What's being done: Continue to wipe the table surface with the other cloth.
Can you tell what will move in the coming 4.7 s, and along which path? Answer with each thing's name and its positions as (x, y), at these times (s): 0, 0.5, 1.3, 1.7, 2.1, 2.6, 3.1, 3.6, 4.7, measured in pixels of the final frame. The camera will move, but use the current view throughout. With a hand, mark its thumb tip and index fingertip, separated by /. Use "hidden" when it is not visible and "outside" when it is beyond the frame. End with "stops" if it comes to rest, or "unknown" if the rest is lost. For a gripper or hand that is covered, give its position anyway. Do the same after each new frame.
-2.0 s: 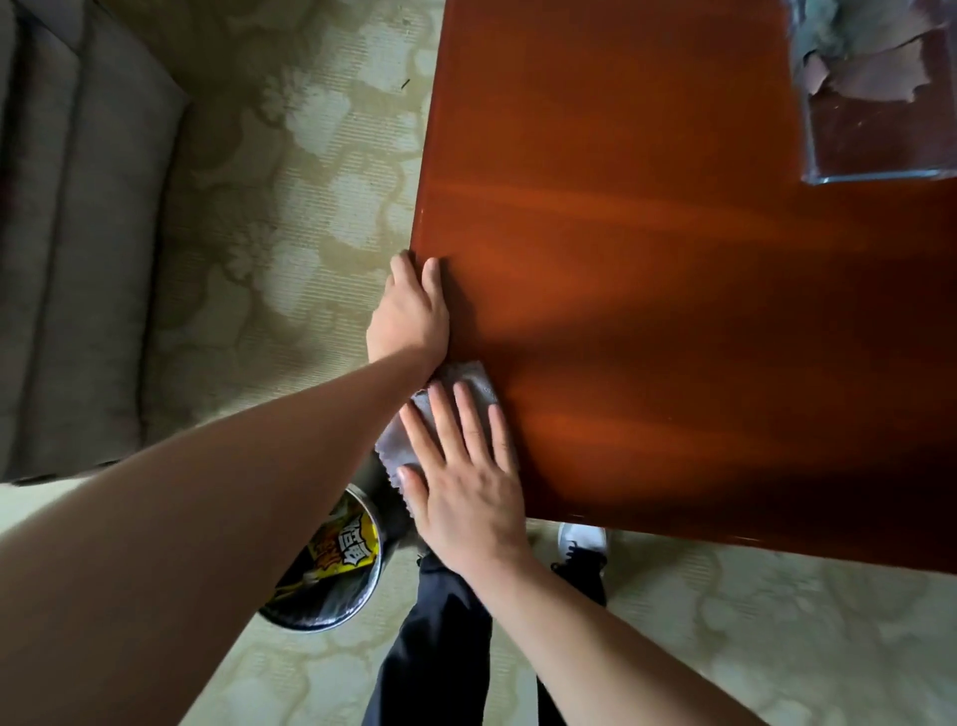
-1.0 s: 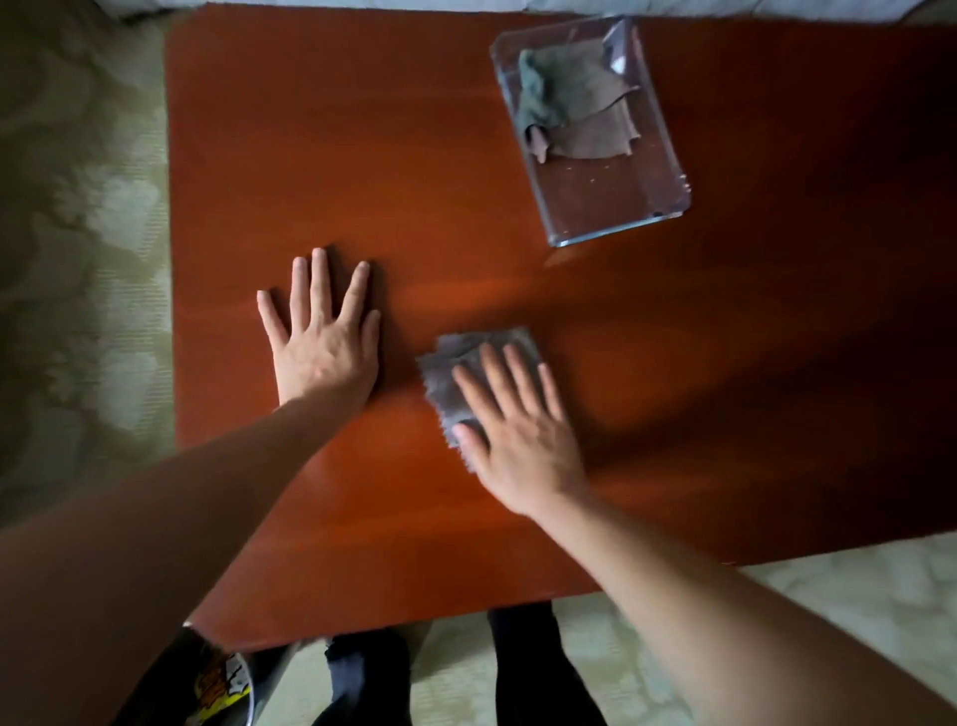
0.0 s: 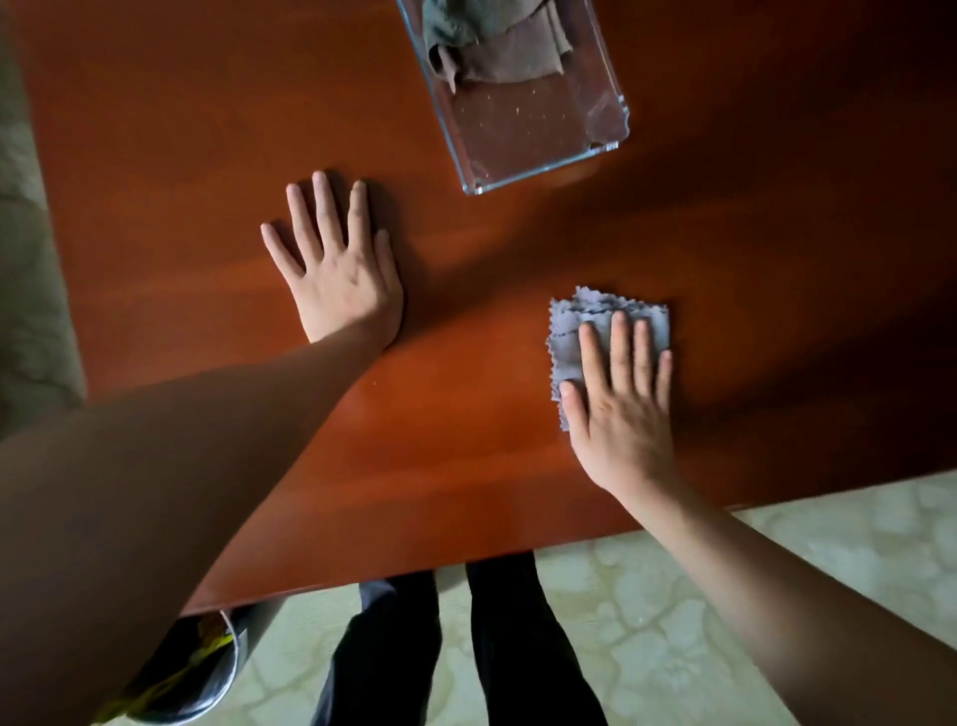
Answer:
gray cloth with zigzag edges: (607, 356) (507, 475) (469, 291) (485, 283) (485, 283) (485, 283) (459, 292) (560, 117) outside
clear plastic tray: (516, 72) (516, 72) (516, 72) (506, 57) (399, 69) (172, 100) (160, 93) stops
left hand: (375, 232)/(347, 187) (402, 276)/(382, 222) (383, 269)/(366, 219) (457, 147)/(446, 164) (308, 149)/(307, 162) (82, 201)/(86, 210) (317, 228)/(324, 173) (412, 57)/(381, 14) (411, 46)/outside
right hand: (569, 382)/(593, 328) (489, 522)/(491, 463) (438, 319)/(454, 261) (599, 115)/(617, 102) (485, 161)/(499, 136) (268, 174)/(294, 146) (451, 277)/(470, 228) (543, 132)/(581, 83) outside

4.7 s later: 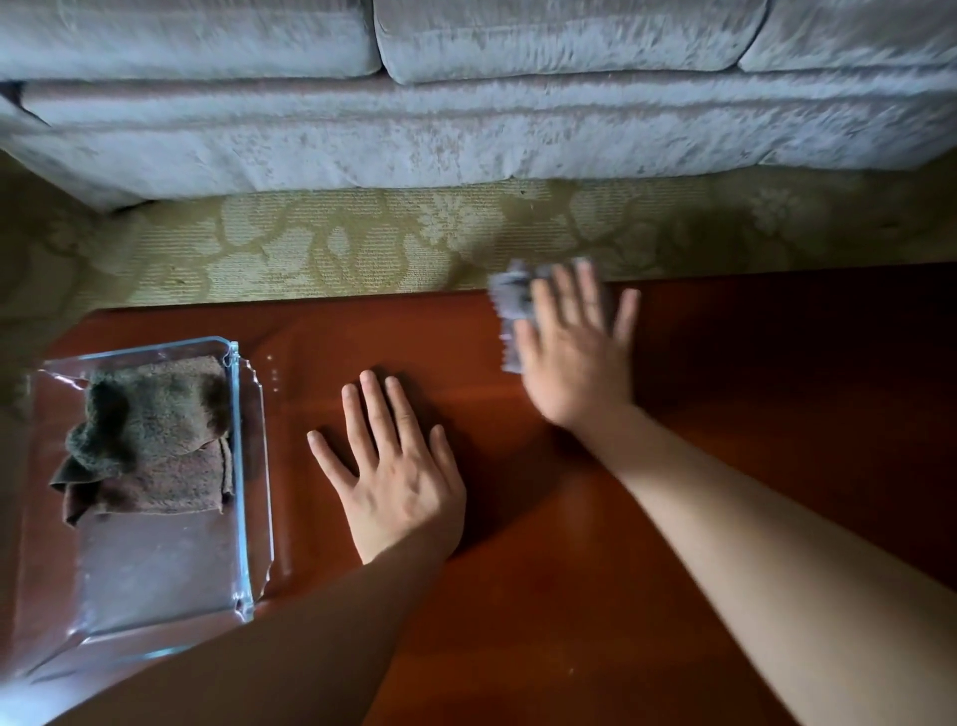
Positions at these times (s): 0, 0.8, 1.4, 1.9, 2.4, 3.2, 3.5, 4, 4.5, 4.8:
gray cloth with zigzag edges: (544, 311) (609, 390) (709, 607) outside outside outside outside outside outside outside
left hand: (429, 431)/(377, 384) (415, 430)/(382, 379) outside/(380, 666) outside/(389, 678) outside/(390, 672) outside outside/(534, 717) (681, 674)/(618, 612) (659, 680)/(604, 618) (655, 675)/(606, 620)
right hand: (524, 327)/(541, 288) (572, 410)/(604, 350) (661, 631)/(680, 557) outside outside outside outside outside outside (916, 691)/(931, 618)

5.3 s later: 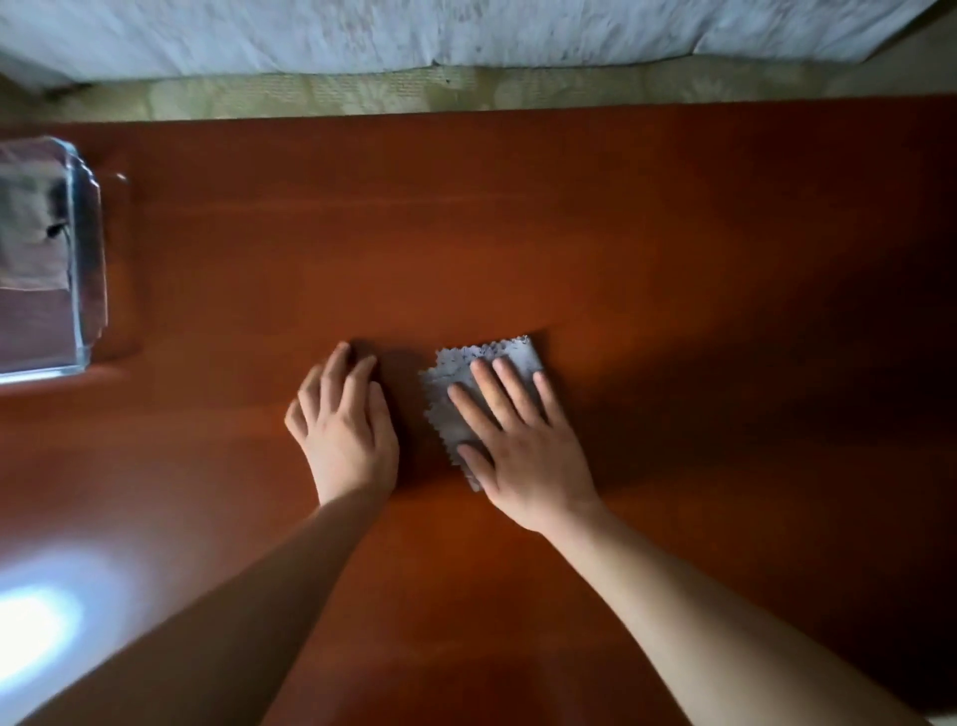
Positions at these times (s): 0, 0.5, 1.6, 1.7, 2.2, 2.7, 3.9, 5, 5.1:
gray cloth with zigzag edges: (484, 404) (686, 370) (574, 168) (518, 152) (704, 136) (491, 148) (944, 140) (953, 146) (899, 159)
left hand: (368, 389)/(365, 361) (426, 234)/(405, 196) (406, 188)/(375, 157) (404, 189)/(375, 160) (405, 187)/(376, 159) (405, 188)/(377, 160) (773, 142)/(749, 113) stops
right hand: (466, 442)/(463, 382) (634, 386)/(676, 345) (536, 192)/(552, 147) (485, 178)/(491, 130) (666, 154)/(685, 114) (461, 175)/(465, 130) (910, 157)/(917, 117) (919, 165)/(924, 122) (869, 180)/(869, 134)

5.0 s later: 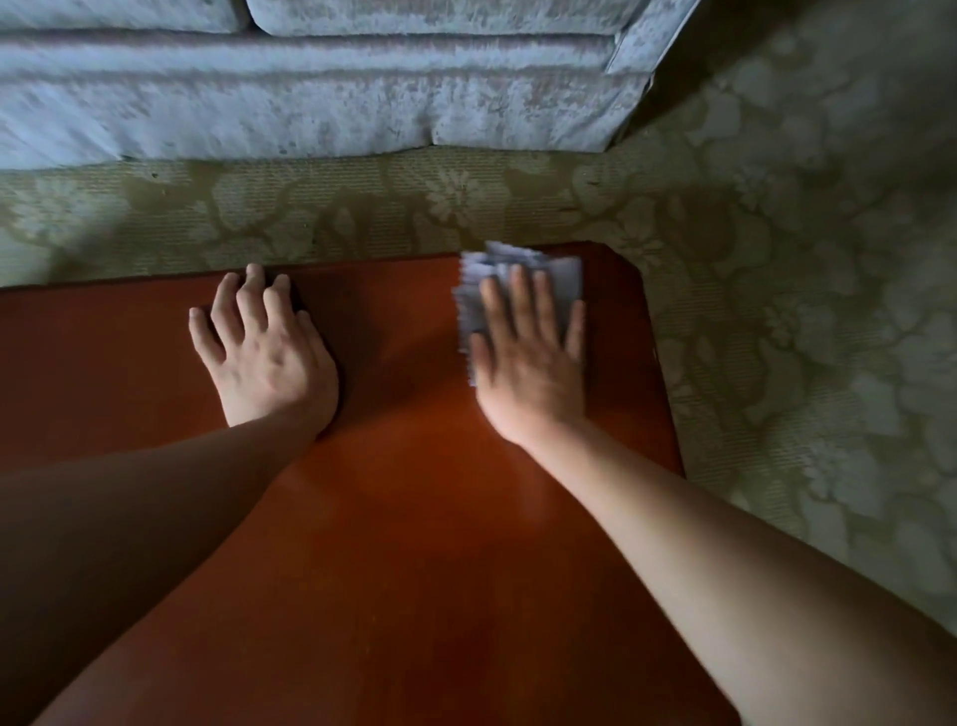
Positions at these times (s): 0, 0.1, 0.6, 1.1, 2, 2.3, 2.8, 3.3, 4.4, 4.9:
gray cloth with zigzag edges: (519, 310) (460, 328) (629, 409) (372, 488) (319, 646) (494, 656) (582, 670) (586, 717) outside outside
left hand: (296, 317)/(275, 286) (294, 318)/(276, 286) (329, 424)/(309, 377) (234, 604)/(197, 561) (179, 614)/(191, 558) (286, 664)/(244, 609) (324, 696)/(284, 635) (334, 725)/(302, 658) outside outside
right hand: (479, 336)/(496, 280) (422, 357)/(432, 298) (584, 428)/(614, 373) (343, 538)/(345, 464) (262, 710)/(285, 618) (454, 702)/(467, 620) (536, 709)/(562, 628) outside/(561, 680) outside outside

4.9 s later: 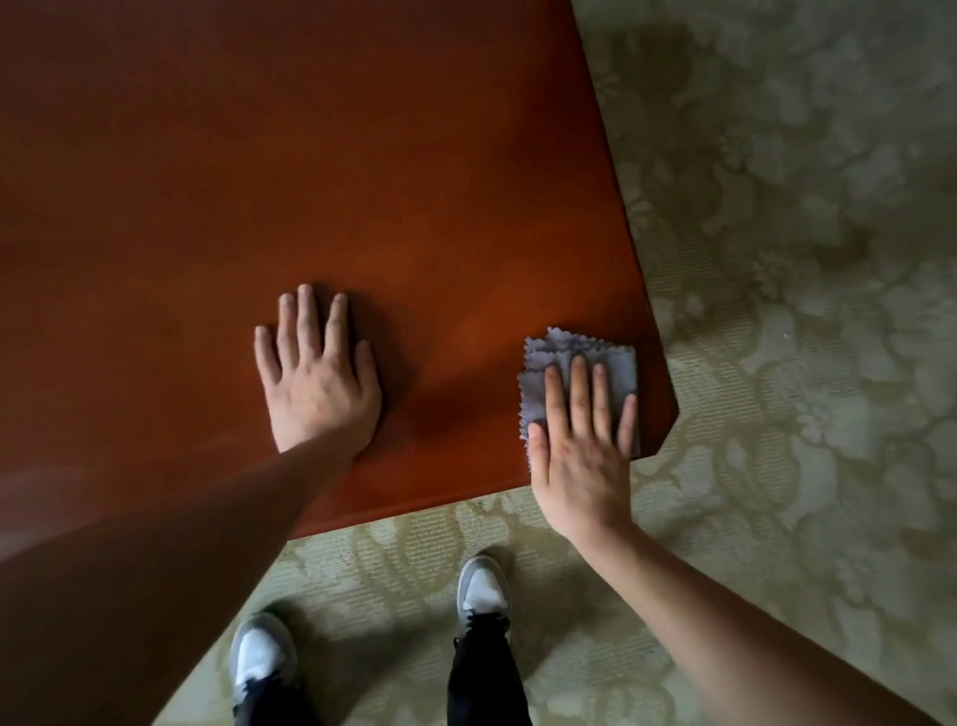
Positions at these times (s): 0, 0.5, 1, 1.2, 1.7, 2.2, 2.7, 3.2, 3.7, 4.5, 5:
gray cloth with zigzag edges: (579, 398) (332, 446) (20, 509) (217, 430) (242, 287) outside outside outside outside outside outside
left hand: (358, 342)/(328, 297) outside outside outside outside outside outside outside outside outside outside
right hand: (537, 422)/(561, 370) (284, 487)/(310, 421) outside (176, 468)/(208, 406) (190, 304)/(245, 257) outside outside outside outside outside outside

